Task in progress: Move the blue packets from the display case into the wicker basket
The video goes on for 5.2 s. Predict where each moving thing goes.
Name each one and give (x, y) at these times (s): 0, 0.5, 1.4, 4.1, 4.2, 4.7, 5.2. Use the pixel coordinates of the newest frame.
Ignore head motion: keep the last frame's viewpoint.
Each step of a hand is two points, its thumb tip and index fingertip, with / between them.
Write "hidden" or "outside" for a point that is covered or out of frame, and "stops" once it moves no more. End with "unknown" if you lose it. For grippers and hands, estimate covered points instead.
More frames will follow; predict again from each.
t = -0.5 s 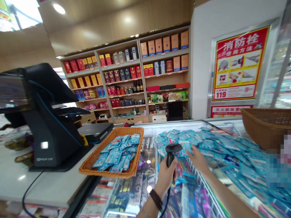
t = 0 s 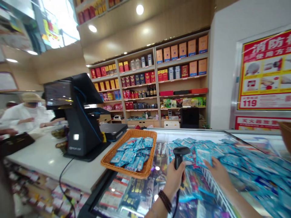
black barcode scanner: (180, 158) (137, 148) (163, 154) (115, 152) (114, 153) (145, 148) (168, 156)
blue packet: (203, 157) (162, 142) hidden hidden hidden hidden hidden
blue packet: hidden hidden (198, 158) hidden (146, 143) hidden hidden
left hand: (188, 158)/(181, 165) (144, 144)/(139, 153) (170, 154)/(165, 161) (122, 148)/(118, 158) (121, 149)/(117, 158) (151, 147)/(147, 156) (174, 155)/(170, 163)
right hand: (201, 157)/(203, 157) (161, 144)/(165, 141) (192, 160)/(196, 151) unknown

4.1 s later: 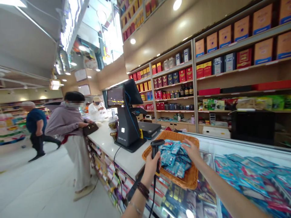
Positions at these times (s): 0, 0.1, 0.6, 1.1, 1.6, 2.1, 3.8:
black barcode scanner: (156, 150) (155, 150) (190, 155) (224, 174) (228, 179) (232, 179) (155, 149)
blue packet: hidden hidden hidden (250, 179) (256, 180) (283, 189) (180, 147)
left hand: (164, 148)/(158, 156) (162, 149)/(157, 156) (200, 156)/(192, 164) (238, 176)/(226, 184) (245, 186)/(230, 190) (248, 188)/(235, 195) (162, 145)/(156, 155)

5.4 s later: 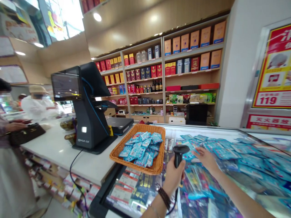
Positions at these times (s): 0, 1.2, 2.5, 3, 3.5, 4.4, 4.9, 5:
black barcode scanner: (179, 156) (180, 156) (161, 145) (121, 148) (153, 144) (186, 155) (181, 155) (181, 156)
blue packet: (193, 154) (194, 150) (183, 142) (148, 141) hidden hidden hidden hidden
left hand: (189, 157)/(181, 163) (188, 159)/(181, 164) (168, 145)/(163, 151) (128, 145)/(124, 154) (161, 145)/(155, 152) (196, 158)/(188, 164) (190, 156)/(183, 162) (190, 156)/(183, 162)
right hand: (189, 148)/(195, 151) (197, 151)/(202, 155) (184, 145)/(189, 145) (145, 142)/(148, 140) (194, 145)/(193, 141) (217, 159)/(216, 153) (197, 160)/(199, 156) (194, 165)/(195, 156)

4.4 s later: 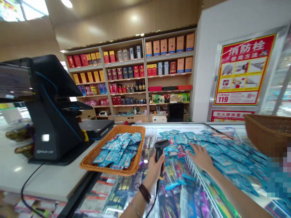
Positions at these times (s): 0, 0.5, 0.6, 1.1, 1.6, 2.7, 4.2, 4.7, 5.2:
black barcode scanner: (161, 151) (156, 152) (157, 152) (159, 152) (161, 152) (148, 148) (158, 146) (158, 149) (159, 150)
blue packet: hidden (178, 152) (176, 152) (173, 148) (175, 146) (172, 142) hidden hidden hidden
left hand: (168, 152)/(162, 159) (164, 151)/(159, 158) (164, 151)/(159, 158) (165, 153)/(161, 160) (166, 154)/(162, 160) (154, 148)/(151, 154) (164, 146)/(160, 152) (164, 150)/(160, 156) (165, 151)/(161, 158)
right hand: (188, 150)/(187, 145) (172, 153)/(174, 150) (170, 158)/(171, 150) (175, 147)/(179, 145) (178, 143)/(181, 144) (174, 141)/(177, 141) unknown

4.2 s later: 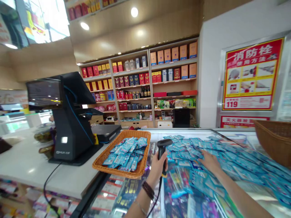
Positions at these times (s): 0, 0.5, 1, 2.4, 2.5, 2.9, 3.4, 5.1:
black barcode scanner: (163, 150) (163, 154) (164, 154) (167, 156) (167, 155) (164, 154) (121, 146) (164, 156)
blue packet: (197, 154) hidden hidden (179, 150) (179, 150) (179, 150) (145, 139) hidden
left hand: (169, 149)/(165, 156) (169, 154)/(165, 161) (170, 155)/(167, 163) (172, 158)/(168, 164) (172, 158)/(168, 164) (169, 156)/(166, 161) (128, 142)/(124, 153) (169, 157)/(167, 165)

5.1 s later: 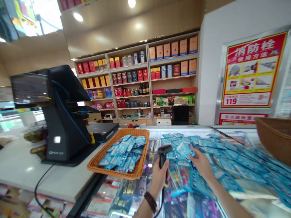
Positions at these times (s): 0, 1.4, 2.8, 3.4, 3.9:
black barcode scanner: (164, 156) (156, 150) (152, 145) (167, 157) (169, 157)
left hand: (169, 157)/(166, 164) (161, 151)/(159, 158) (159, 144)/(155, 153) (174, 157)/(170, 165) (176, 159)/(171, 166)

